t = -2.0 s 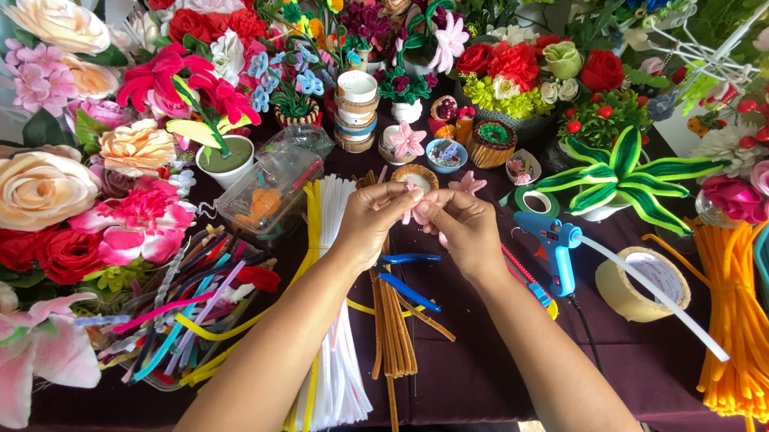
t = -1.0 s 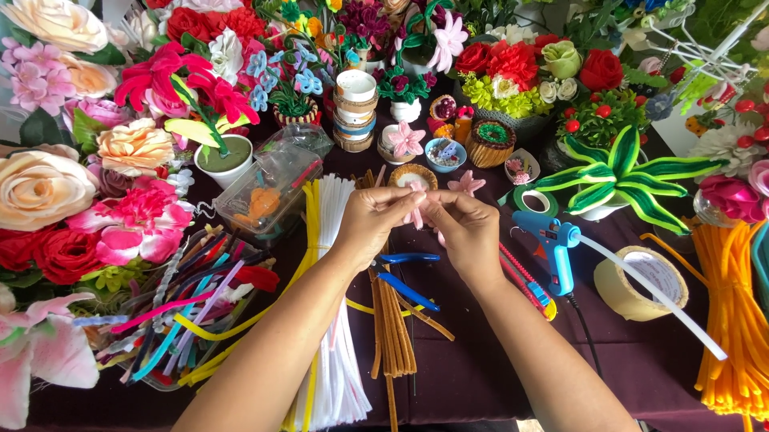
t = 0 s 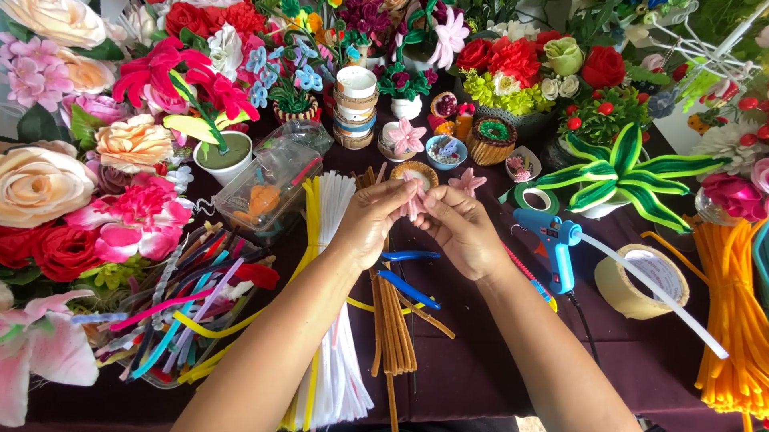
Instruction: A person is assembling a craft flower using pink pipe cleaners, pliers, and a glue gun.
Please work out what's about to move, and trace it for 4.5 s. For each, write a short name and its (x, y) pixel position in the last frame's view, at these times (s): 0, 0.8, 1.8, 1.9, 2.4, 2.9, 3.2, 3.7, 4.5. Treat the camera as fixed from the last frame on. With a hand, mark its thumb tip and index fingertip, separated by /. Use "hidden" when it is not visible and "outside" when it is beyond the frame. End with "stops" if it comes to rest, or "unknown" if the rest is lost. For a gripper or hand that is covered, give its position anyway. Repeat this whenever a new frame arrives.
left hand: (415, 184)/(421, 181) (419, 184)/(423, 184) (418, 187)/(423, 184) (409, 186)/(419, 181) (404, 196)/(408, 161) (406, 196)/(409, 162) (403, 197)/(408, 163) (401, 198)/(408, 165) (402, 192)/(407, 169)

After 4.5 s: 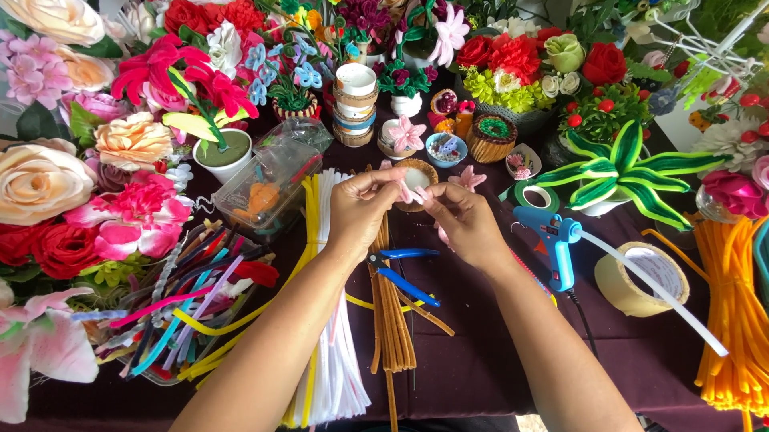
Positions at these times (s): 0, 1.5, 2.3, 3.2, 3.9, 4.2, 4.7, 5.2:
pink pipe cleaner petal: (412, 193) (449, 184) (428, 190) (425, 196) (427, 192) (440, 191) (437, 201) (433, 206)
left hand: (401, 189)/(406, 167) (415, 189)/(419, 164) (417, 186)/(418, 178) (400, 180)/(398, 158) (421, 194)/(425, 176) (419, 200)/(421, 182) (437, 205)/(442, 208) (439, 210)/(445, 234)
right hand: (426, 203)/(420, 203) (453, 177)/(453, 178) (428, 189)/(425, 196) (424, 201)/(427, 193) (420, 198)/(422, 191) (443, 184)/(438, 185) (419, 190)/(422, 203) (428, 190)/(431, 206)

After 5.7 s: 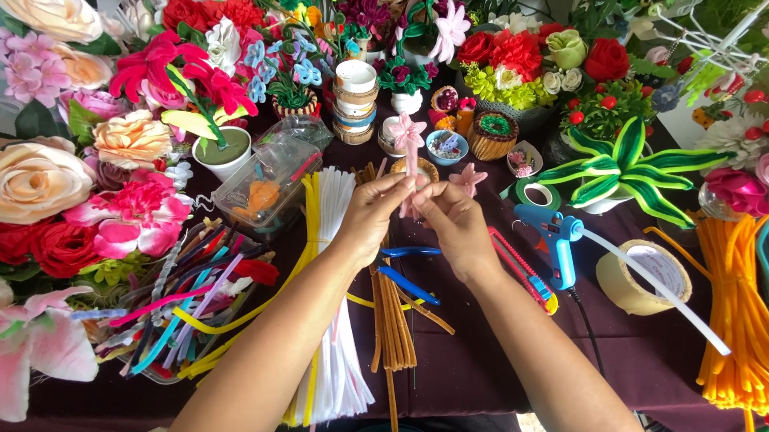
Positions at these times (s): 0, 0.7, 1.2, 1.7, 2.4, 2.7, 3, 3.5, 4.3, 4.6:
pink pipe cleaner petal: (412, 175) (411, 175) (415, 176) (435, 198) (437, 197) (427, 199) (441, 210) (442, 216) (431, 197) (448, 214)
left hand: (413, 178)/(427, 180) (418, 180)/(427, 174) (422, 186)/(430, 185) (433, 197)/(429, 217) (429, 198)/(433, 219) (423, 201)/(430, 220) (430, 216)/(442, 231) (437, 226)/(448, 239) (429, 209)/(430, 222) (441, 222)/(447, 237)
right hand: (410, 195)/(412, 198) (410, 191)/(402, 214) (414, 192)/(405, 216) (431, 184)/(431, 194) (433, 177)/(443, 188) (433, 194)/(430, 191) (439, 209)/(430, 201) (439, 220)/(438, 220) (434, 208)/(432, 203) (453, 218)/(439, 205)

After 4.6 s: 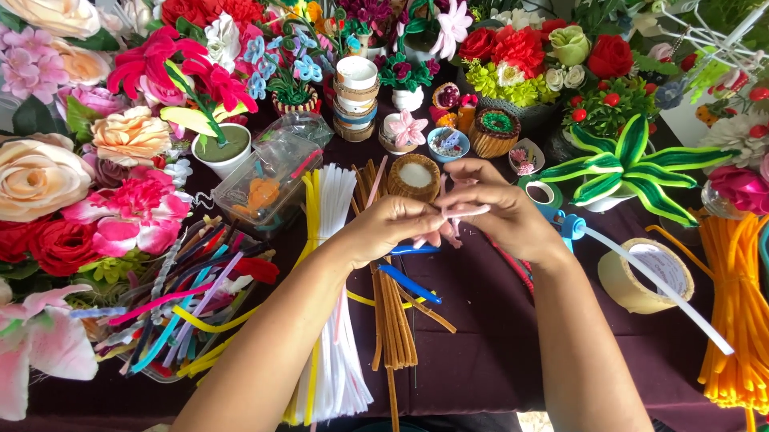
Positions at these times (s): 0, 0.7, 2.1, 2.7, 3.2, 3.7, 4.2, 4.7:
pink pipe cleaner petal: (449, 212) (441, 215) (434, 210) (426, 198) (421, 199) (418, 190) (431, 202) (432, 182)
left hand: (443, 221)/(449, 236) (447, 221)/(453, 234) (427, 205)/(426, 210) (421, 191)/(417, 184) (423, 188)/(421, 177) (413, 180)/(410, 171) (427, 206)/(428, 198) (427, 194)/(429, 191)
right hand: (455, 216)/(441, 203) (447, 217)/(446, 214) (435, 201)/(428, 204) (428, 196)/(424, 190) (423, 199)/(423, 185) (409, 201)/(415, 176) (442, 204)/(430, 196) (441, 191)/(446, 161)

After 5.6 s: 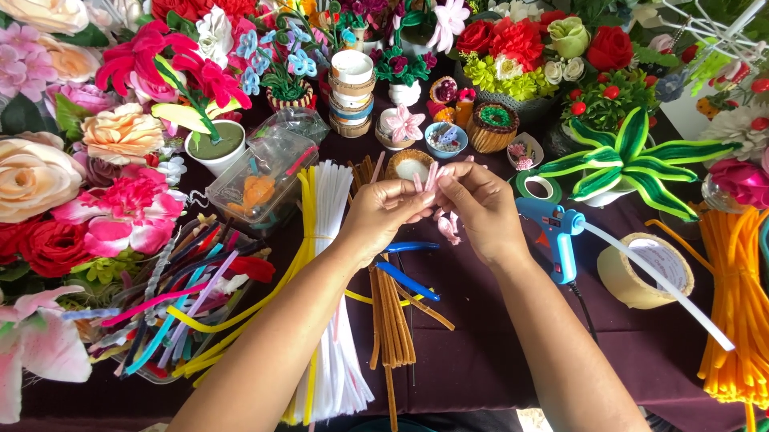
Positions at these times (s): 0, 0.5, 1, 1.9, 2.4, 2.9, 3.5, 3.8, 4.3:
pink pipe cleaner petal: (429, 184) (426, 183) (428, 185) (423, 186) (423, 184) (423, 194) (424, 193) (424, 194) (428, 200)
left hand: (435, 195)/(435, 194) (426, 191)/(428, 191) (433, 195)/(432, 194) (423, 181)/(425, 189) (432, 192)/(431, 186) (437, 204)/(437, 196) (436, 206)/(430, 201) (437, 205)/(430, 196) (431, 202)/(437, 201)
right hand: (437, 179)/(437, 178) (441, 177)/(443, 176) (440, 177)/(442, 167) (436, 179)/(440, 174) (429, 184)/(434, 174) (426, 192)/(424, 185) (426, 192)/(428, 178) (431, 189)/(430, 173) (429, 196)/(429, 183)

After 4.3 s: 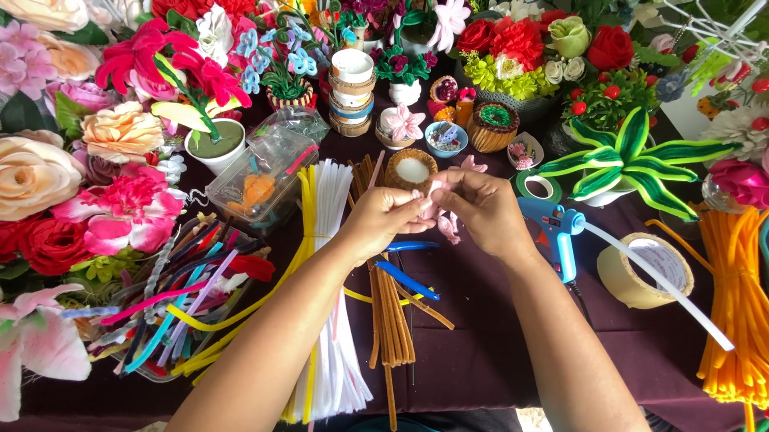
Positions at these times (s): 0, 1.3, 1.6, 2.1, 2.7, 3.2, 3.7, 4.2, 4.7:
pink pipe cleaner petal: (429, 199) (434, 203) (434, 201) (432, 194) (426, 186) (422, 183) (423, 197) (424, 232) (422, 247)
left hand: (431, 201)/(438, 201) (432, 212)/(437, 213) (435, 213)/(440, 206) (427, 204)/(429, 193) (429, 195)/(432, 185) (429, 190)/(431, 181) (420, 206)/(426, 203) (425, 233)/(427, 235) (410, 242)/(388, 261)
right hand: (430, 195)/(430, 183) (450, 193)/(441, 183) (445, 196)/(443, 179) (437, 192)/(439, 186) (432, 188)/(431, 174) (428, 195)/(429, 189) (426, 205)/(423, 202) (432, 224)/(429, 226) (426, 238)/(428, 247)

